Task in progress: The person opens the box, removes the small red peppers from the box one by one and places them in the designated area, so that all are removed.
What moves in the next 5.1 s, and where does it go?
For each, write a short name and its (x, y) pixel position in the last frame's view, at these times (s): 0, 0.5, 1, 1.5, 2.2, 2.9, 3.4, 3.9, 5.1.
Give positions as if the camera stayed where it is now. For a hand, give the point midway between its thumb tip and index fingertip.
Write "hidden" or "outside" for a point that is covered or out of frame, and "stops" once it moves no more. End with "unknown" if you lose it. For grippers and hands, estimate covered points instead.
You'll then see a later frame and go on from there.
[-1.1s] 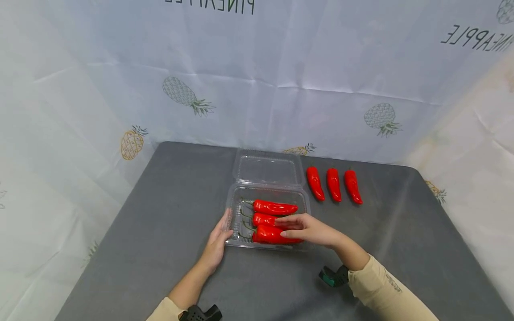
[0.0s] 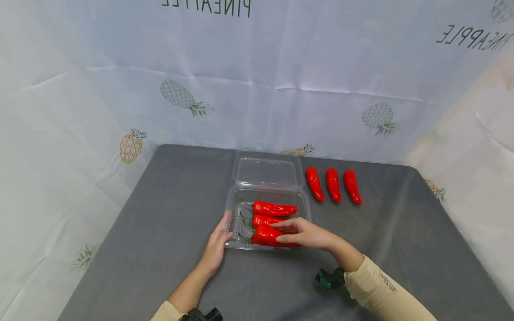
red chili pepper: (276, 236) (275, 237) (276, 238) (277, 237) (289, 222) (325, 209) (342, 208) (358, 201) (375, 191)
right hand: (274, 236) (273, 238) (272, 239) (270, 238) (286, 218) (326, 201) (345, 199) (361, 191) (381, 183)

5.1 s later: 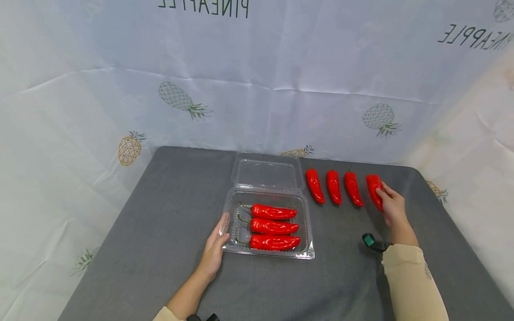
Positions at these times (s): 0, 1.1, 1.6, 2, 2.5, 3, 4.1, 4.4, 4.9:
right hand: (381, 185) (375, 185) (377, 185) (383, 184) (383, 173) (362, 174) (300, 208) (284, 223) (266, 239)

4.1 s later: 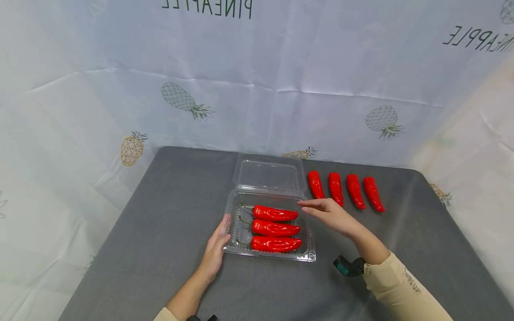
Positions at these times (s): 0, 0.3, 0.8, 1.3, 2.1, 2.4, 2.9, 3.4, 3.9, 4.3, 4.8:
red chili pepper: (275, 244) (275, 244) (275, 244) (274, 247) (274, 246) (276, 245) (286, 236) (306, 236) (328, 233) (335, 228) (338, 229)
right hand: (301, 210) (285, 225) (267, 241) (262, 244) (258, 243) (257, 240) (271, 224) (294, 219) (324, 212) (337, 213) (343, 216)

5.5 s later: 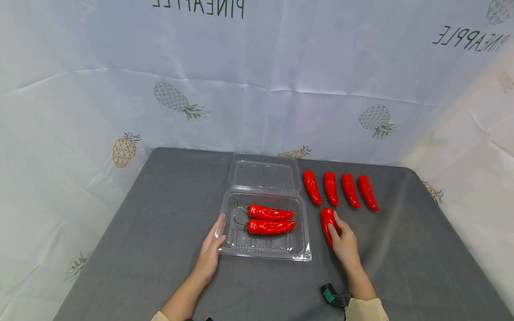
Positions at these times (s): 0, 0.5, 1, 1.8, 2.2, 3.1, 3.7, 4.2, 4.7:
red chili pepper: (270, 227) (270, 227) (270, 227) (270, 227) (270, 227) (269, 228) (269, 231) (268, 222) (279, 216)
right hand: (335, 220) (338, 220) (341, 213) (310, 198) (286, 204) (262, 226) (262, 237) (258, 227) (268, 216)

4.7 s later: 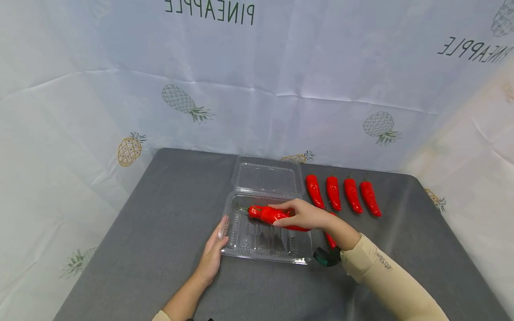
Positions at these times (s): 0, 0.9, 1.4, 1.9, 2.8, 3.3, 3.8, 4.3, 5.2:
red chili pepper: (283, 218) (335, 214) (352, 224) (355, 234) (354, 233) (351, 234) (351, 236) (348, 227) (348, 227)
right hand: (272, 218) (336, 201) (357, 211) (360, 223) (360, 229) (358, 230) (358, 225) (346, 208) (283, 201)

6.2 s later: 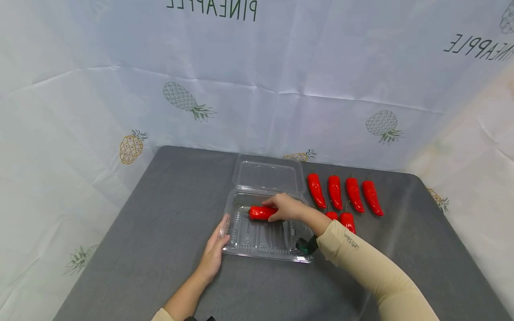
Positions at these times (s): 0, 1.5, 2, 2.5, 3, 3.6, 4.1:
red chili pepper: (268, 213) (273, 207) (307, 203) (342, 211) (364, 229) (374, 236) (372, 236)
right hand: (265, 215) (267, 208) (304, 201) (344, 208) (370, 222) (382, 231) (383, 232)

